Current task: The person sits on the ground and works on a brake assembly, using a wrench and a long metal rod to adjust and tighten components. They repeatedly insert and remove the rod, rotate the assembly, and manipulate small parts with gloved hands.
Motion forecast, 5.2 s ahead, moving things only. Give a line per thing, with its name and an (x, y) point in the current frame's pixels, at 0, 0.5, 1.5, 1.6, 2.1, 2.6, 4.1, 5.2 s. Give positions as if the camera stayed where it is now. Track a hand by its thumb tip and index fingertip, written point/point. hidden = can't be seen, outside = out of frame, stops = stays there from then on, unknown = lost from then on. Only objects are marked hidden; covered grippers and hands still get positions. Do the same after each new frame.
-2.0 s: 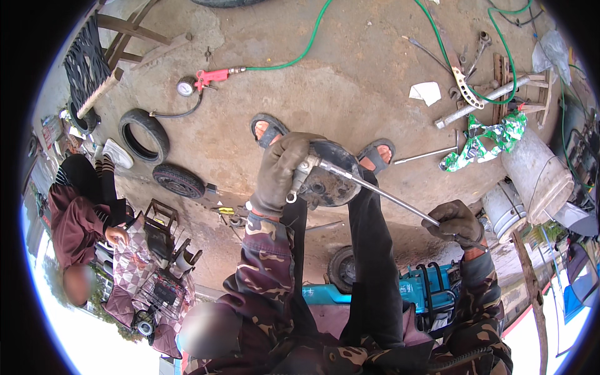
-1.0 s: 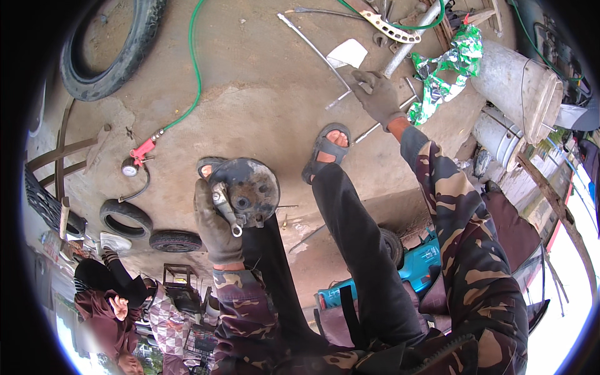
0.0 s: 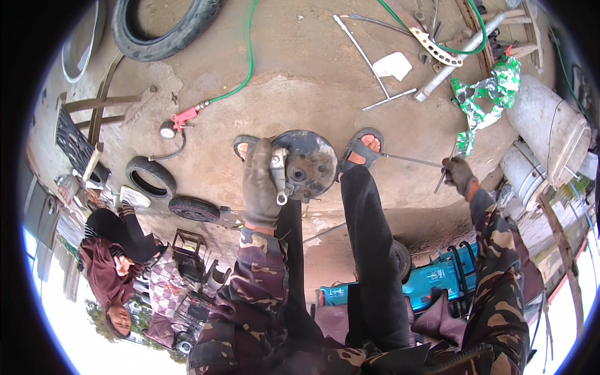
round drum brake backing plate with lever arm: (303, 166) (298, 174) (287, 183) (287, 183) (288, 184) (284, 181) (298, 180) (286, 207)
steel T-handle socket wrench: (414, 160) (430, 190) (362, 176) (362, 177) (358, 175) (355, 171) (348, 166) (297, 221)
left hand: (260, 144)/(277, 145) (258, 146)/(278, 149) (253, 158)/(272, 154) (257, 158)/(274, 154) (262, 162)/(274, 156) (269, 159)/(276, 157) (275, 150)/(285, 157) (262, 179)/(280, 179)
right hand: (443, 160)/(443, 164) (489, 205)/(481, 199) (441, 186)/(431, 177) (439, 187)/(428, 178) (426, 175)/(413, 177) (420, 171)/(409, 173) (414, 148)/(416, 161) (415, 218)/(379, 192)

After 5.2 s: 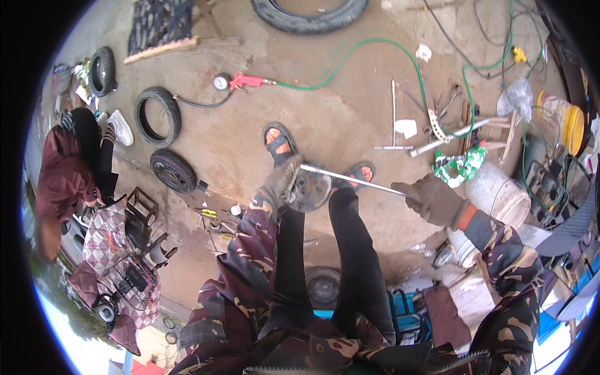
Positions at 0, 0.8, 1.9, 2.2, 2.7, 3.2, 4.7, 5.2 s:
round drum brake backing plate with lever arm: (307, 187) (220, 191) (264, 180) (245, 195) (239, 209) (234, 214) (228, 225) (230, 221)
steel T-handle socket wrench: (356, 181) (225, 158) (235, 153) (218, 171) (204, 196) (204, 205) (198, 208) (200, 217)
left hand: (302, 158)/(311, 165) (193, 188)/(205, 175) (244, 197)/(253, 183) (230, 213)/(232, 202) (225, 228)/(226, 219) (224, 237)/(224, 228) (221, 251)/(215, 240) (221, 246)/(217, 237)
right hand: (413, 207)/(395, 187) (231, 174)/(195, 121) (214, 121)/(211, 121) (212, 139)/(201, 137) (184, 152)/(179, 162) (182, 157)/(160, 169) (176, 157)/(164, 171) (173, 167)/(170, 177)

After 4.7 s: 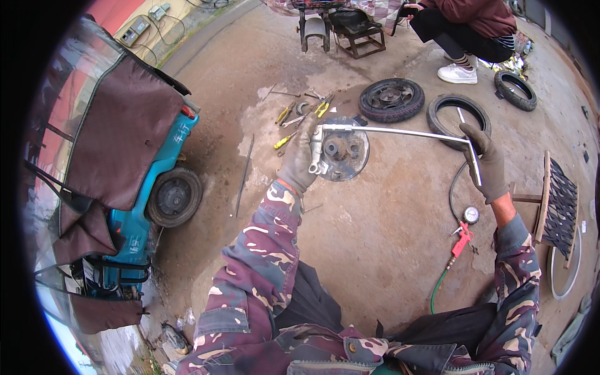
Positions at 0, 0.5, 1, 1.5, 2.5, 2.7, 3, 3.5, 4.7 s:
round drum brake backing plate with lever arm: (339, 149) (339, 153) (348, 161) (373, 180) (382, 185) (382, 182) (384, 172) (382, 162) (426, 174)
steel T-handle socket wrench: (399, 131) (397, 130) (415, 239) (399, 268) stops
left hand: (310, 116)/(327, 116) (313, 118)/(325, 119) (324, 122)/(338, 133) (346, 129)/(369, 152) (364, 149)/(372, 144) (363, 138)/(378, 153) (342, 123)/(383, 142) (342, 120)/(386, 133) (403, 168)/(402, 160)
right hand: (468, 149)/(464, 125) (471, 144)/(465, 133) (445, 211)/(444, 212) (412, 172)/(413, 163) (392, 171)/(398, 167) (390, 169)/(397, 162) (408, 155)/(414, 134) (420, 167)/(390, 142) (447, 157)/(423, 147)

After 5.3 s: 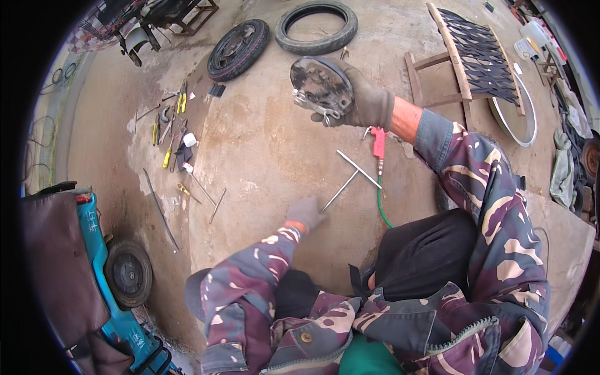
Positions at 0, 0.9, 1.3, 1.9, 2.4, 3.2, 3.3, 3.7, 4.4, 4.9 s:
round drum brake backing plate with lever arm: (322, 88) (351, 89) (344, 87) (342, 89) (340, 95) (345, 94) (349, 90) (354, 80) (313, 126) (314, 126)
steel T-handle socket wrench: (339, 191) (314, 182) (259, 138) (282, 138) (249, 113) (271, 137) (248, 129) (322, 215) (323, 223) (323, 223)
left hand: (322, 210)/(313, 201) (303, 201)/(306, 201) (248, 183)/(260, 178) (260, 180)/(268, 176) (247, 182)/(259, 172) (255, 187)/(267, 187) (246, 188)/(261, 188) (312, 229)/(316, 237) (286, 143)/(282, 129) (286, 141)/(283, 134)
right hand: (328, 61)/(302, 75) (362, 68)/(339, 65) (351, 73)/(337, 61) (350, 72)/(330, 73) (349, 78)/(330, 78) (359, 69)/(328, 81) (365, 62)/(327, 79) (363, 57)/(319, 78) (330, 98)/(297, 107) (323, 102)/(298, 108)

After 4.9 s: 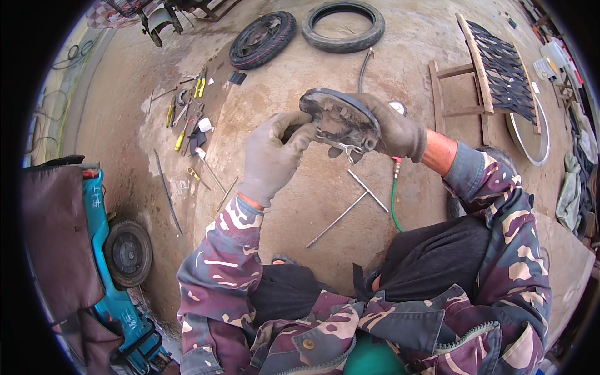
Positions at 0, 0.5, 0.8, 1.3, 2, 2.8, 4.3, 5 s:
round drum brake backing plate with lever arm: (340, 120) (341, 122) (351, 109) (355, 108) (344, 123) (348, 122) (430, 153) (428, 146)
left hand: (311, 132)/(308, 125) (313, 133)/(310, 127) (300, 111)/(308, 112) (315, 129)/(308, 119) (313, 134)/(311, 128) (319, 129)/(315, 125) (409, 157)/(409, 147) (408, 149)/(405, 136)
right hand: (353, 97)/(325, 101) (361, 96)/(328, 101) (369, 77)/(324, 104) (381, 75)/(327, 97) (364, 91)/(323, 109) (363, 92)/(329, 108) (445, 134)/(417, 145) (446, 133)/(417, 133)

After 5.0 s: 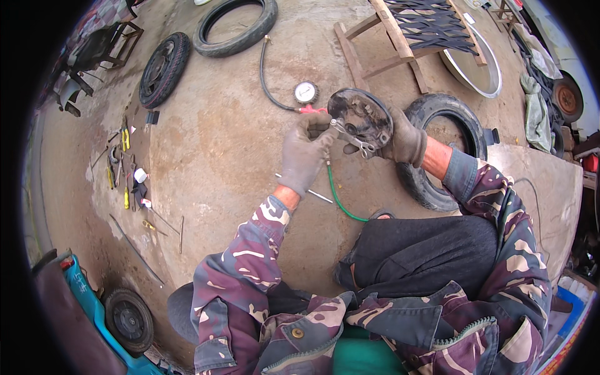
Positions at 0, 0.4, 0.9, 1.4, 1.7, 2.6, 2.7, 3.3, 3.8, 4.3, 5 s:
round drum brake backing plate with lever arm: (360, 119) (365, 119) (370, 122) (375, 124) (376, 123) (361, 112) (362, 112) (330, 124) (328, 125) (329, 116) (359, 108)
steel T-handle socket wrench: (312, 193) (312, 193) (312, 193) (312, 193) (312, 193) (312, 193) (312, 193) (312, 193) (312, 193) (312, 193) (249, 181)
left hand: (336, 132)/(329, 117) (341, 130)/(332, 112) (346, 130)/(341, 118) (354, 137)/(351, 123) (348, 139)/(345, 129) (364, 134)/(342, 110) (362, 133)/(340, 108) (297, 126)/(308, 110) (304, 140)/(308, 130) (282, 245)/(271, 238) (239, 227)/(252, 233)
right hand: (376, 97)/(343, 109) (381, 97)/(349, 106) (386, 102)/(355, 106) (390, 103)/(362, 110) (391, 104)/(358, 114) (369, 118)/(348, 103) (366, 123)/(347, 103) (346, 130)/(327, 76) (348, 118)/(314, 106) (359, 89)/(318, 90) (396, 83)/(351, 75)

